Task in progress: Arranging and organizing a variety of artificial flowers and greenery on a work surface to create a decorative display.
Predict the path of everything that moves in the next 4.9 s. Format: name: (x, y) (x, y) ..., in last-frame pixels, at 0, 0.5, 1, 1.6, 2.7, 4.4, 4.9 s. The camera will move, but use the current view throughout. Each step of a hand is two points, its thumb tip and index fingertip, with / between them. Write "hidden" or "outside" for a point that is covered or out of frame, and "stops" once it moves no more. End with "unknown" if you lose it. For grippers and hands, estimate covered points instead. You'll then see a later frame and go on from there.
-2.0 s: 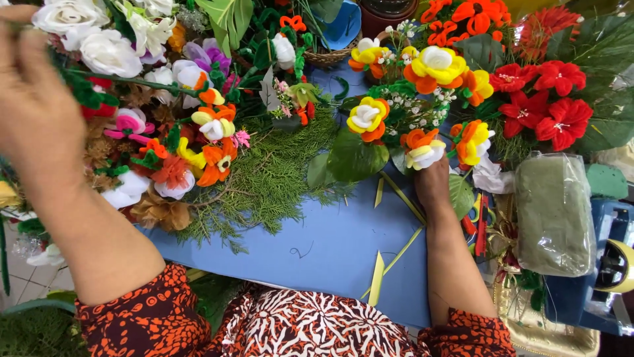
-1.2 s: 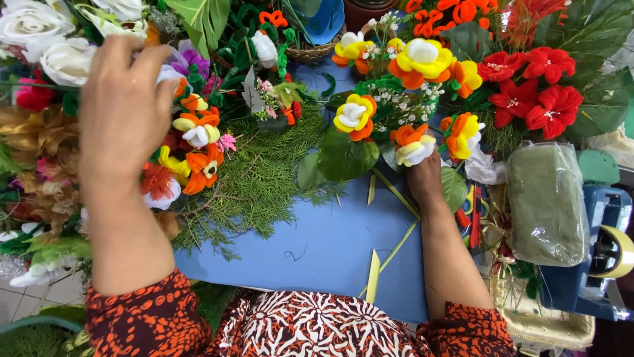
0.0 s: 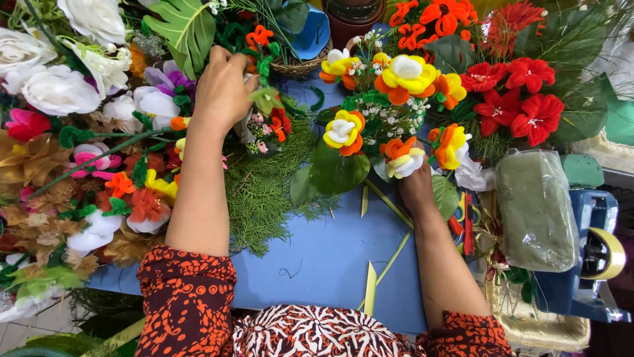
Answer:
long green stem with orange bud: (111, 151) (111, 151) (111, 151) (111, 151) (120, 144) (141, 144) (141, 144)
yellow, white and orange pipe-cleaner flower: (181, 148) (181, 148) (181, 148) hidden (193, 116) (178, 144) (178, 144)
large brown fabric flower: (24, 159) (24, 159) (24, 159) (24, 159) (24, 159) (24, 159) outside
spray of small brown flowers: (48, 218) (48, 218) (48, 218) (48, 218) (48, 218) (10, 215) (16, 221)
left hand: (259, 83)/(246, 69) (251, 75)/(240, 40) (249, 78)/(259, 73) (280, 90)/(271, 73) (228, 157)/(200, 121) (31, 213)/(4, 218) unknown

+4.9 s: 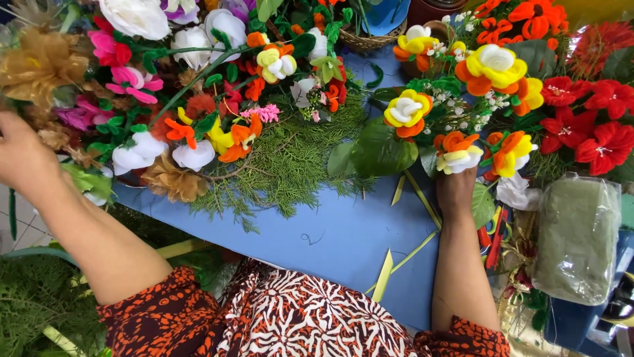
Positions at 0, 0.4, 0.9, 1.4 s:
large brown fabric flower: (72, 64) (53, 67) (162, 68) (142, 74)
spray of small brown flowers: (82, 118) (87, 124) (94, 132) hidden

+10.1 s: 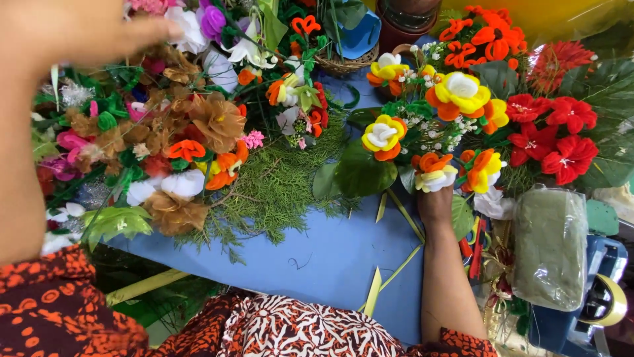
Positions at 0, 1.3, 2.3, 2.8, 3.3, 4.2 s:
spray of small brown flowers: (149, 119) (127, 41) (175, 70) (120, 73) (122, 32) (111, 56)
left hand: (185, 42)/(96, 54) (105, 83)/(114, 38) (151, 139)/(152, 71) (209, 135)/(172, 109) (118, 60)/(103, 57) (115, 91)/(78, 66)

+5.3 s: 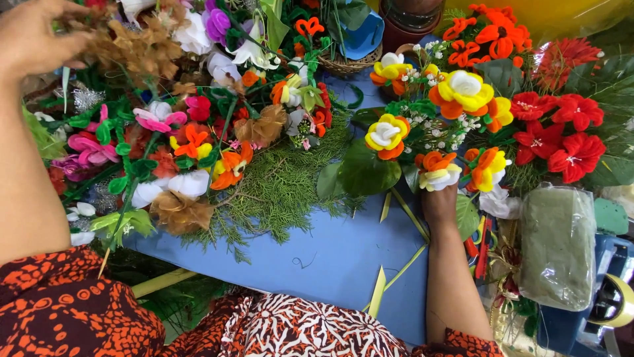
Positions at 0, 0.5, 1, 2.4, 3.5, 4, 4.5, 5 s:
spray of small brown flowers: (134, 48) (133, 51) (133, 51) (97, 44) (67, 24) (37, 35) (105, 64) (105, 64)
right hand: (423, 169)/(423, 162) (438, 171)/(433, 165) (421, 170)/(421, 165) (421, 170)/(418, 163) (422, 169)/(423, 163) (421, 171)/(422, 165) (422, 169)/(420, 164) (427, 168)/(430, 160)

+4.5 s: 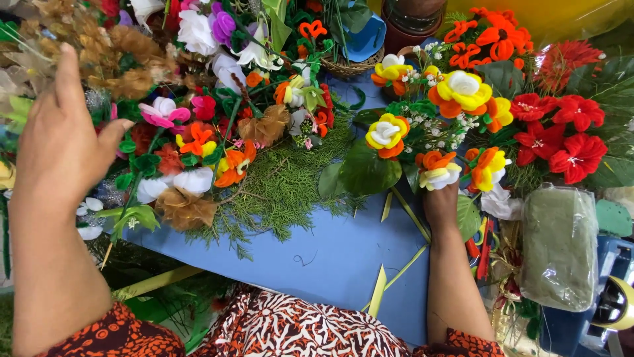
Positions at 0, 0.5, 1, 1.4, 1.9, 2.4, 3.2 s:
yellow, white and orange pipe-cleaner flower: (291, 92) (291, 92) (291, 92) (291, 92) (287, 71) (271, 34) (274, 48)
large brown fabric flower: (265, 126) (265, 126) (265, 126) (265, 126) (248, 100) (217, 57) (225, 84)
small pink blossom sprig with grey leaf: (303, 127) (303, 127) (303, 127) (303, 127) (278, 83) (249, 29) (263, 64)
left hand: (129, 125)/(66, 52) (304, 237)/(313, 199) (339, 204)/(336, 169) (327, 160)/(324, 143) (295, 121)/(294, 92) (253, 83)/(267, 41) (309, 136)/(302, 116)
right hand: (423, 167)/(421, 162) (428, 166)/(431, 158) (437, 164)/(435, 153) (435, 166)/(440, 147) (425, 164)/(425, 156) (426, 164)/(426, 155) (434, 169)/(435, 157)

